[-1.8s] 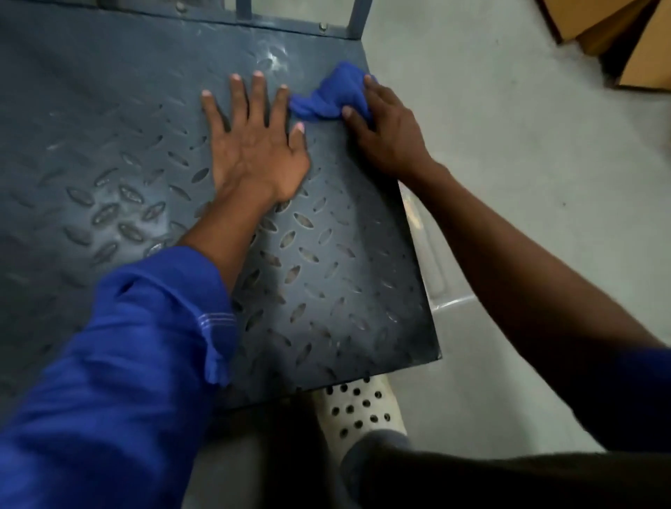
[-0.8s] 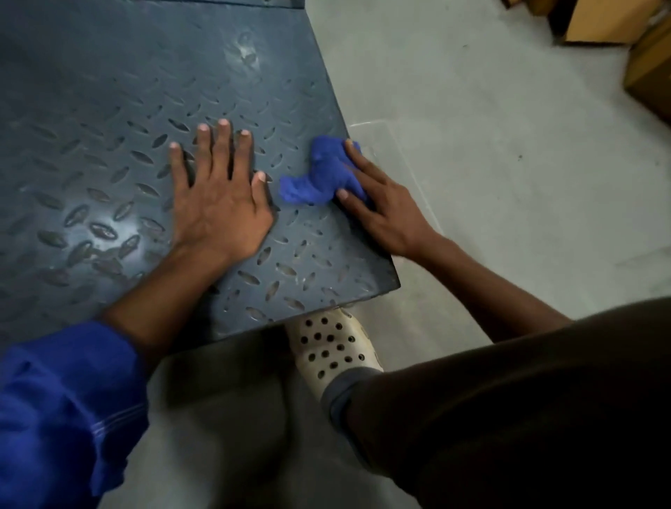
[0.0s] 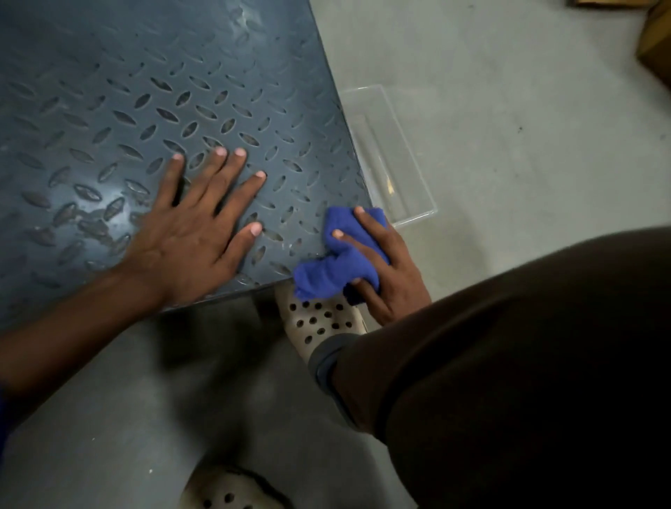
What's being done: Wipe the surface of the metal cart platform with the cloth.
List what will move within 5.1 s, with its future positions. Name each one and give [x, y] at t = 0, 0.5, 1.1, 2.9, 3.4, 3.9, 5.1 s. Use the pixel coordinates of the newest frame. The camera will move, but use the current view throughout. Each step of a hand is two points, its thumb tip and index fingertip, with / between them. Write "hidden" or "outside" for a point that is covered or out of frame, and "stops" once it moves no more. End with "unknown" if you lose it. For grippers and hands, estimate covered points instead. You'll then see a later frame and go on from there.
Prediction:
blue cloth: [344, 255] [341, 231] [286, 280] [108, 218] [68, 254] [57, 271] outside
left hand: [251, 219]/[250, 164] [251, 212]/[254, 160] [182, 211]/[196, 159] [150, 393]/[104, 324] unknown
right hand: [348, 257]/[350, 212] [351, 235]/[350, 203] [271, 308]/[234, 273] [74, 220]/[47, 187] [43, 268]/[23, 241] [86, 290]/[24, 252] outside

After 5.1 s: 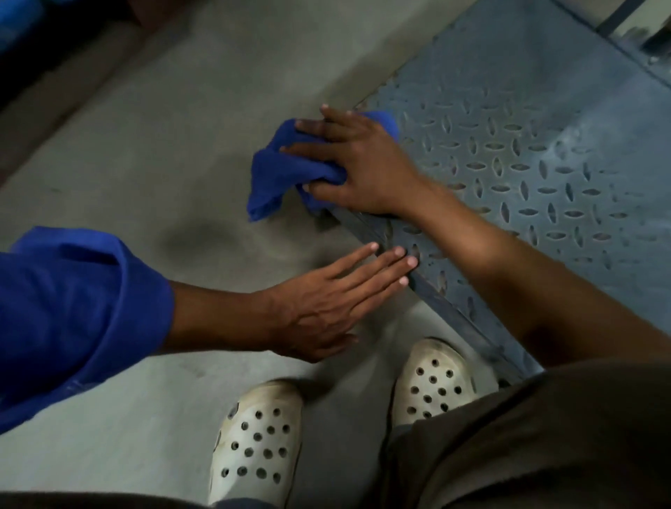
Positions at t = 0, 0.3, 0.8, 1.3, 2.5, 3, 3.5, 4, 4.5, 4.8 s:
blue cloth: [306, 162] [287, 162] [303, 185] [298, 179] [353, 113] [426, 56] [479, 43] [507, 175] [501, 178] [508, 181]
left hand: [361, 327]/[400, 261] [346, 316]/[395, 258] [351, 307]/[394, 254] [350, 307]/[393, 256] [349, 264]/[373, 211] [408, 163]/[412, 114] [424, 159]/[426, 104] [434, 170]/[426, 121] [470, 155]/[471, 134] [507, 134]/[484, 126]
right hand: [310, 186]/[287, 151] [296, 163]/[284, 135] [312, 207]/[280, 192] [280, 192]/[283, 181] [327, 160]/[311, 125] [411, 68]/[398, 50] [458, 63]/[460, 37] [538, 158]/[562, 120] [539, 166]/[534, 150] [546, 185]/[542, 166]

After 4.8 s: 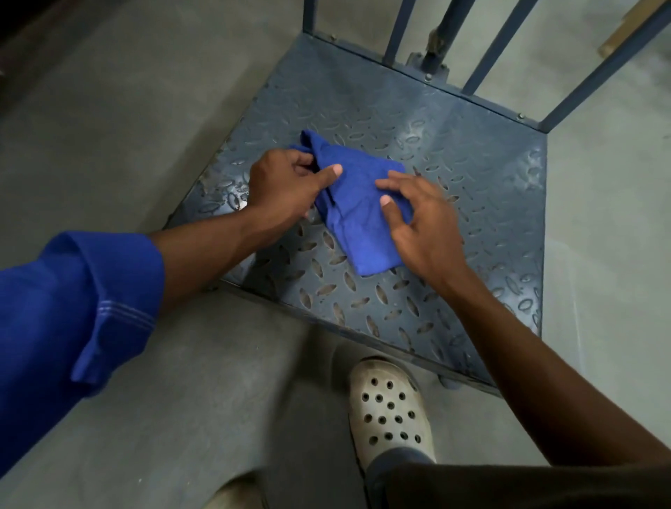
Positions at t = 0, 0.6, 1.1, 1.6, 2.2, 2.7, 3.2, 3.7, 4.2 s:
blue cloth: [359, 202] [358, 191] [354, 198] [352, 189] [355, 193] [353, 197] [351, 192] stops
left hand: [340, 164]/[321, 161] [326, 162]/[303, 129] [326, 189]/[316, 146] [312, 198]/[295, 157] [354, 217]/[309, 223] [331, 230]/[322, 192] [330, 257]/[351, 203] [330, 257]/[343, 201] [314, 243]/[344, 194]
right hand: [386, 196]/[378, 181] [365, 209]/[359, 185] [344, 174]/[340, 136] [337, 196]/[351, 155] [391, 191]/[391, 164] [363, 197]/[350, 162] [393, 207]/[329, 176] [349, 197]/[329, 171] [365, 191]/[340, 170]

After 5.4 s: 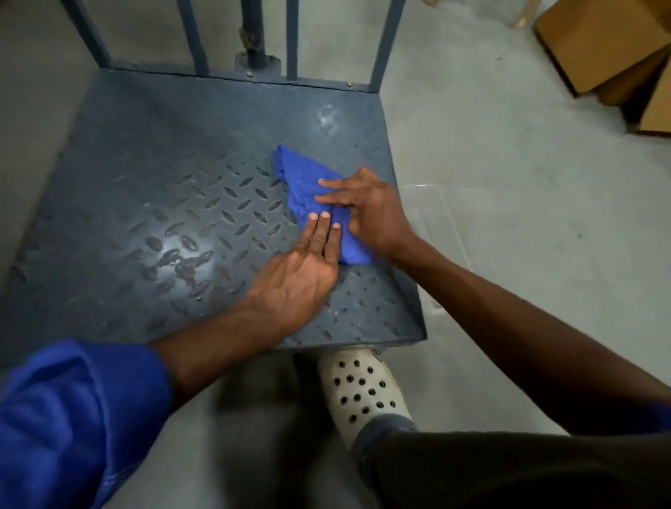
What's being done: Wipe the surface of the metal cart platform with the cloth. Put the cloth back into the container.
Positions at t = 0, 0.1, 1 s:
blue cloth: [320, 202] [358, 204] [426, 239]
left hand: [315, 256]/[336, 211] [355, 257]/[375, 212] [455, 289]/[438, 260]
right hand: [356, 205]/[321, 195] [393, 211]/[359, 195] [451, 249]/[435, 239]

